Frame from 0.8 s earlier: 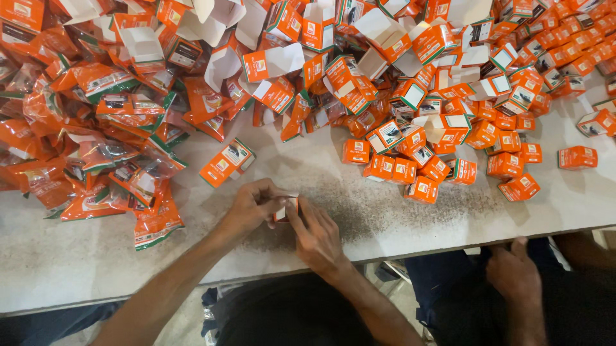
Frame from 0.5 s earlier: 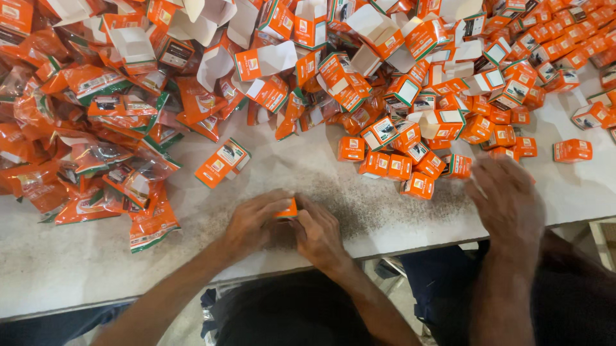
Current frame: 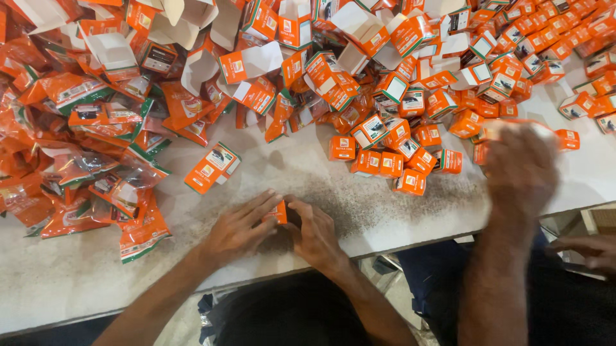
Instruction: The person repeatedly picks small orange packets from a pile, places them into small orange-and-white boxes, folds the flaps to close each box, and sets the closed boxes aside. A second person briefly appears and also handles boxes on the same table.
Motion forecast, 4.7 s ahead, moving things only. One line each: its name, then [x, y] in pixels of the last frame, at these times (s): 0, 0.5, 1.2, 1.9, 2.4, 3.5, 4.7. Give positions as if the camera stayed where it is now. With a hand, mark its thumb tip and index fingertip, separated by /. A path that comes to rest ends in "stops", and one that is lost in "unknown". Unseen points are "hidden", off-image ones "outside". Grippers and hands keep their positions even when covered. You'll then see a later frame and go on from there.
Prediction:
small orange-and-white box: [281, 212] [344, 144] [370, 106] stops
small orange-and-white box: [212, 168] [212, 168] [296, 196] [293, 204] [296, 212] [289, 203] [315, 193]
orange packet with green edge: [279, 115] [279, 115] [283, 106] [261, 189] [294, 211] hidden hidden
left hand: [272, 231]/[271, 219] [244, 193]/[225, 167] [292, 127]/[281, 109] [264, 210]/[264, 186] [279, 226]/[293, 203] [279, 202]/[284, 198] [288, 207]/[292, 184]
right hand: [287, 223]/[292, 202] [333, 164]/[354, 136] [296, 213]/[306, 184] [293, 220]/[299, 192] [302, 220]/[304, 193] [295, 219]/[293, 197] [315, 202]/[320, 172]

